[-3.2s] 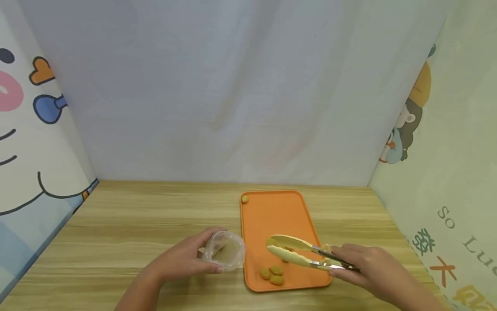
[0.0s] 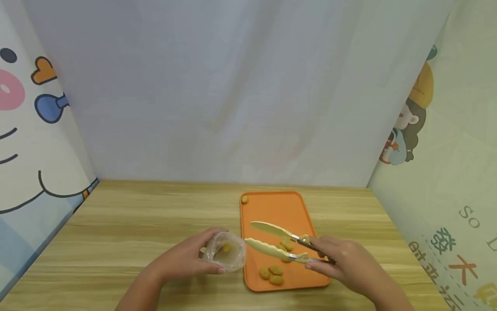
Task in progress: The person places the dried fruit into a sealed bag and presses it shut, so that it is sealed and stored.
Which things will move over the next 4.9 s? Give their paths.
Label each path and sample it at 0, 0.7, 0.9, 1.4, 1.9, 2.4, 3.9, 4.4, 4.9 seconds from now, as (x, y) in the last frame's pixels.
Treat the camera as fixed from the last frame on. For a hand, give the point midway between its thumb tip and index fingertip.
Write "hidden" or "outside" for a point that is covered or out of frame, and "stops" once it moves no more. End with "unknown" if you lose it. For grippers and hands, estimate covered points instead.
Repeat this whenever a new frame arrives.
yellow-tipped metal tongs: (291, 246) (298, 241) (301, 239) (309, 236) (316, 235) (322, 236) (326, 251) (324, 256) (323, 261)
right hand: (300, 249) (308, 242) (311, 242) (318, 242) (322, 240) (329, 243) (334, 257) (331, 260) (331, 264)

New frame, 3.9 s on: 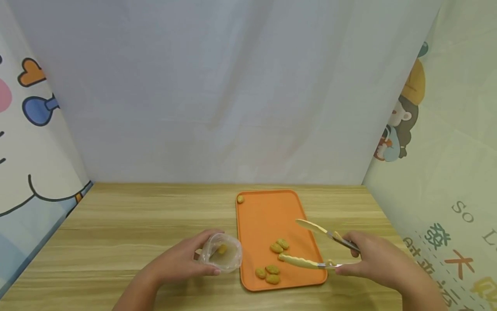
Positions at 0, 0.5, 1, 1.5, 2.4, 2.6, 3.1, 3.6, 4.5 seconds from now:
yellow-tipped metal tongs: (323, 249) (321, 254) (320, 259) (320, 263) (317, 264) (316, 264) (315, 264) (314, 263) (313, 257)
yellow-brown dried fruit: (283, 257) (283, 257) (283, 257) (283, 257) (283, 257) (283, 257) (281, 258) (280, 258) (278, 247)
right hand: (331, 255) (328, 258) (328, 263) (329, 266) (325, 267) (325, 267) (324, 267) (323, 267) (324, 261)

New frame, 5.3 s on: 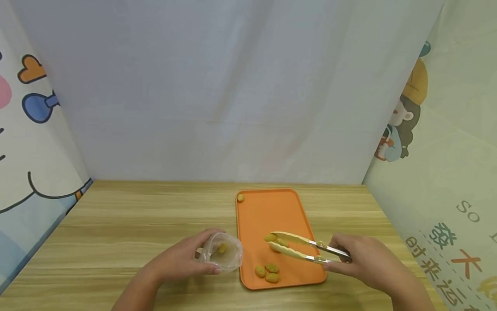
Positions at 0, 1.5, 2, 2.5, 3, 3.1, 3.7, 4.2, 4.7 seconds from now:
yellow-tipped metal tongs: (309, 251) (272, 255) (268, 255) (279, 245) (289, 233) (291, 232) (314, 230) (324, 232) (335, 236)
yellow-brown dried fruit: (270, 238) (227, 243) stops
right hand: (321, 256) (286, 259) (282, 259) (290, 248) (298, 237) (299, 237) (317, 233) (326, 234) (338, 234)

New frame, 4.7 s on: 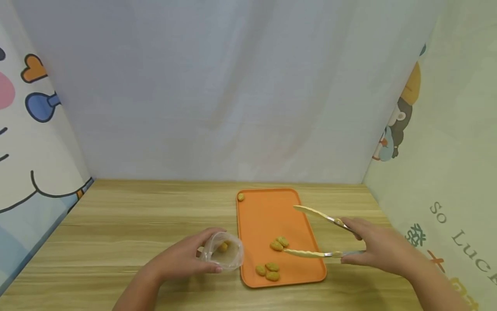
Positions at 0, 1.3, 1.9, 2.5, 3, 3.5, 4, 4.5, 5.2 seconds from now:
yellow-tipped metal tongs: (327, 237) (319, 238) (315, 238) (314, 237) (318, 235) (319, 235) (317, 237) (310, 241) (301, 245)
yellow-brown dried fruit: (283, 242) (283, 242) (280, 240) (277, 239) (280, 233) (280, 230) (276, 230) (263, 234) (253, 241)
right hand: (330, 235) (323, 237) (321, 239) (320, 240) (325, 238) (326, 238) (324, 241) (318, 243) (310, 246)

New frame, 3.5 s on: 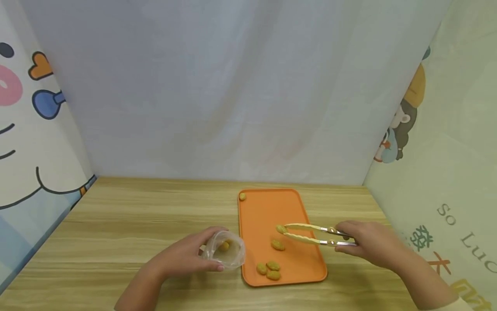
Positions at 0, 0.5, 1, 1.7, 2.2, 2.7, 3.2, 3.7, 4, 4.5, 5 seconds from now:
yellow-tipped metal tongs: (320, 235) (318, 237) (311, 240) (302, 244) (286, 248) (272, 248) (286, 240) (299, 239) (308, 241) (317, 243) (318, 248)
yellow-brown dried fruit: (281, 229) (277, 229) (265, 233) (254, 239) (238, 246) (219, 253) stops
right hand: (327, 238) (325, 240) (319, 242) (311, 245) (296, 247) (281, 246) (295, 242) (309, 243) (317, 245) (323, 247) (324, 250)

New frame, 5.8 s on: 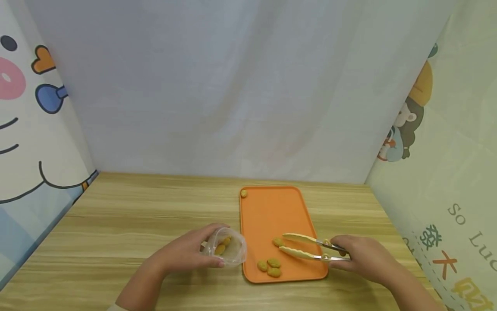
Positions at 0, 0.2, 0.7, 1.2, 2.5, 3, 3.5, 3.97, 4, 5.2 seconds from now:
yellow-tipped metal tongs: (316, 249) (316, 249) (314, 249) (314, 249) (310, 244) (304, 244) (298, 244) (292, 245) (291, 245) (276, 247)
yellow-brown dried fruit: (279, 243) (279, 243) (279, 242) (279, 241) (271, 232) (263, 234) (255, 234) (248, 235) (247, 235) (232, 242)
right hand: (323, 252) (322, 252) (322, 253) (322, 252) (318, 248) (312, 247) (306, 247) (300, 247) (300, 247) (286, 249)

